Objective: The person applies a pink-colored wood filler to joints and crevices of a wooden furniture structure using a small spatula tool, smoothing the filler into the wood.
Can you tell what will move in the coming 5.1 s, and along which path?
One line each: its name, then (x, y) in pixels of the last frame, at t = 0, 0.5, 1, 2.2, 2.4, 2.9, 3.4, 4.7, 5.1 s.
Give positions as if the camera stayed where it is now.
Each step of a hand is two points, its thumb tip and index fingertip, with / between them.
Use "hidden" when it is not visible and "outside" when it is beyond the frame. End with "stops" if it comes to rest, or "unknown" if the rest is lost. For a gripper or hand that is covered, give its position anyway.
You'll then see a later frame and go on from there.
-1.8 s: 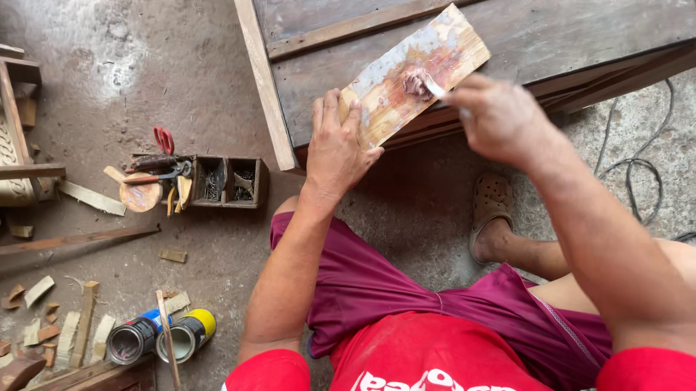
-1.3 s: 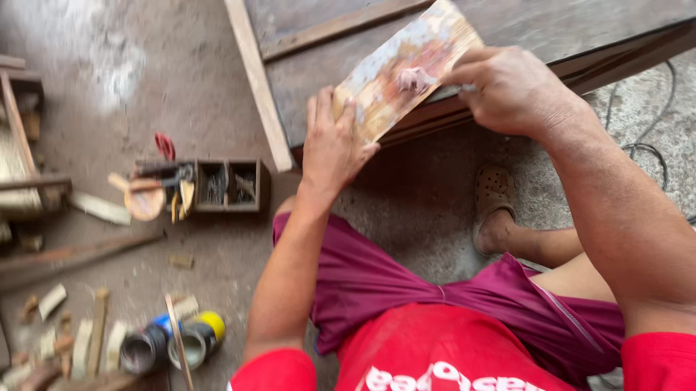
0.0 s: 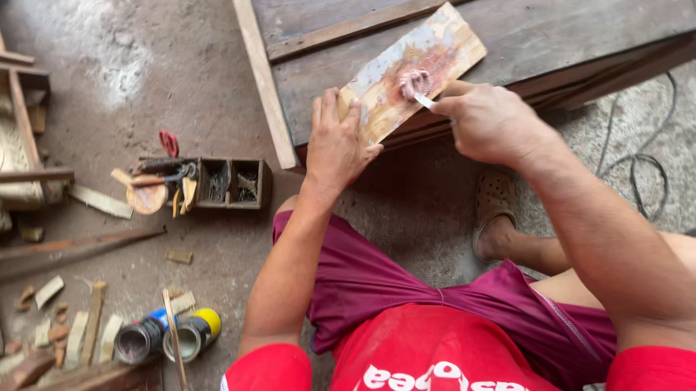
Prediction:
small metal spatula knife: (427, 102) (437, 76) (439, 104) (471, 89) (451, 119) (467, 102) (438, 95) (436, 115) (441, 109)
right hand: (461, 116)/(436, 110) (467, 89)/(445, 83) (471, 116)/(449, 113) (479, 108)/(474, 78) (467, 139)/(457, 112) (482, 116)/(471, 91) (451, 119)/(440, 104) (450, 123)/(440, 103) (468, 120)/(455, 108)

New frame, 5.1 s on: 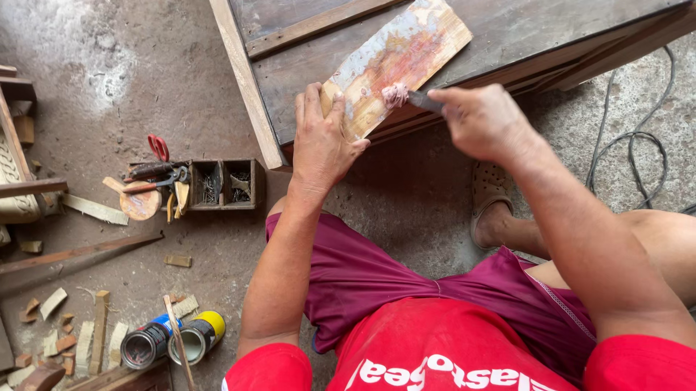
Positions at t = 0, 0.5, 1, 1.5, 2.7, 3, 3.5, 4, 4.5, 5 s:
wooden mixing board with pink filler: (396, 65) (398, 70) (397, 71) (414, 84) (408, 87) (408, 85) (417, 81) (414, 84) stops
small metal spatula knife: (426, 102) (428, 89) (449, 75) (442, 111) (456, 141) (455, 109) (417, 125) (402, 132) (489, 111) (471, 121)
left hand: (367, 149)/(338, 101) (366, 148)/(340, 97) (362, 149)/(339, 98) (357, 153)/(348, 97) (346, 147)/(340, 96) (350, 150)/(340, 95) (358, 150)/(349, 91) (362, 151)/(350, 91) (360, 153)/(346, 92) (360, 155)/(345, 96)
right hand: (454, 111)/(440, 100) (453, 111)/(435, 96) (496, 107)/(463, 83) (439, 141)/(452, 106) (459, 162)/(455, 142) (455, 126)/(446, 126) (424, 156)/(426, 125) (417, 157)/(410, 144) (502, 124)/(504, 105) (480, 137)/(483, 115)

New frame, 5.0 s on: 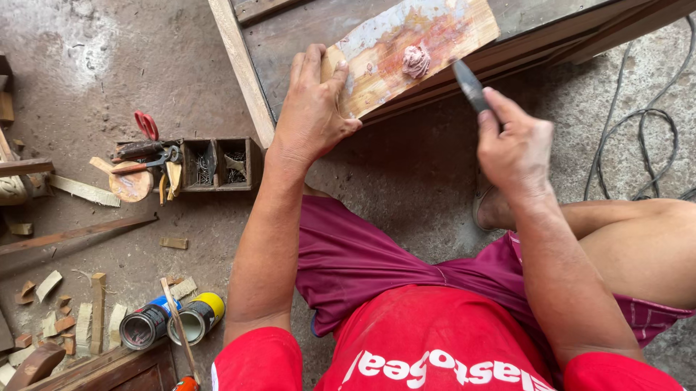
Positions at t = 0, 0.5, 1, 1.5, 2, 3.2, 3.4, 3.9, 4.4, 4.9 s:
wooden mixing board with pink filler: (410, 50) (408, 50) (406, 49) (408, 44) (406, 55) (399, 46) (401, 39) (400, 45) stops
small metal spatula knife: (473, 90) (440, 88) (430, 63) (435, 80) (444, 65) (417, 77) (431, 50) (421, 79) (427, 56) (432, 77)
right hand: (483, 108)/(486, 84) (455, 105)/(455, 82) (473, 86)/(450, 74) (465, 104)/(448, 87) (468, 88)/(454, 67) (464, 105)/(436, 86) (467, 70)/(437, 50) (450, 108)/(431, 91) (462, 73)/(446, 62) (464, 97)/(445, 86)

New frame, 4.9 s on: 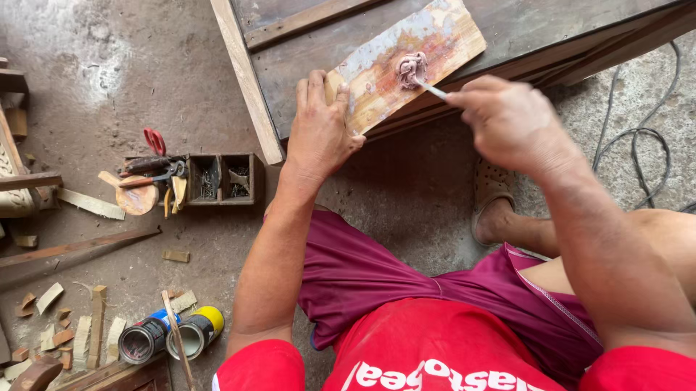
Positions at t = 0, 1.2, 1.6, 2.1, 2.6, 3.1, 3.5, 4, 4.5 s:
small metal spatula knife: (437, 92) (431, 73) (454, 78) (431, 100) (441, 82) (441, 82) (466, 105) (445, 156) (463, 118)
right hand: (467, 113)/(450, 101) (459, 95)/(449, 83) (475, 95)/(462, 88) (453, 114)/(444, 93) (465, 109)/(454, 97) (458, 102)/(453, 81) (470, 138)/(472, 106) (444, 182)/(449, 156) (465, 138)/(460, 123)

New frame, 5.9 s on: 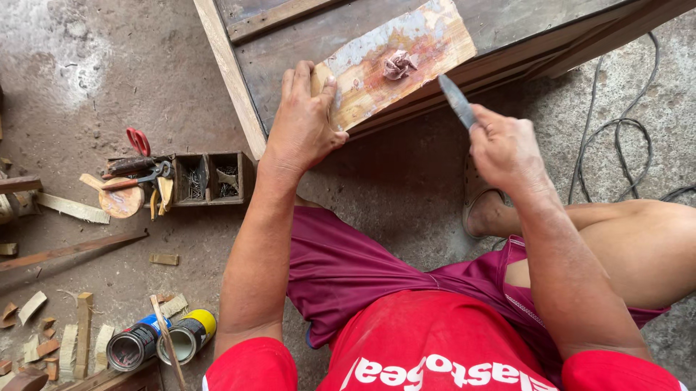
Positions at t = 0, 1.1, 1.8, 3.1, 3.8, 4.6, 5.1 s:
wooden mixing board with pink filler: (394, 64) (400, 62) (389, 42) outside outside stops
small metal spatula knife: (459, 104) (438, 82) (448, 112) (595, 35) outside outside outside
left hand: (344, 140)/(330, 77) (347, 142)/(331, 85) (340, 117)/(321, 58) outside outside outside outside
right hand: (474, 119)/(466, 100) (467, 115)/(455, 84) (480, 108)/(463, 94) (619, 31)/(604, 39) outside outside outside

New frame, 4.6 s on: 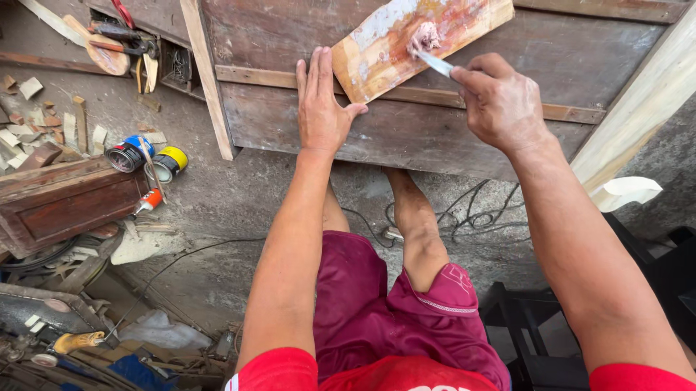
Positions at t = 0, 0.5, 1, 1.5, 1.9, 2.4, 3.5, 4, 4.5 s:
small metal spatula knife: (439, 66) (461, 72) (529, 124) (437, 70) (283, 104) (302, 51) (281, 160) (247, 145) (228, 146)
left hand: (365, 111)/(325, 47) (384, 100)/(338, 43) (457, 95)/(404, 26) (329, 197)/(316, 172) (278, 211)/(271, 198) (226, 206)/(223, 189) (7, 281)/(22, 246) (37, 260)/(52, 230) (228, 157)/(249, 158)
right hand: (466, 84)/(460, 74) (493, 79)/(481, 76) (519, 123)/(517, 103) (415, 91)/(408, 75) (280, 110)/(269, 97) (299, 60)/(290, 38) (292, 177)/(290, 162) (260, 169)/(252, 148) (243, 170)/(235, 146)

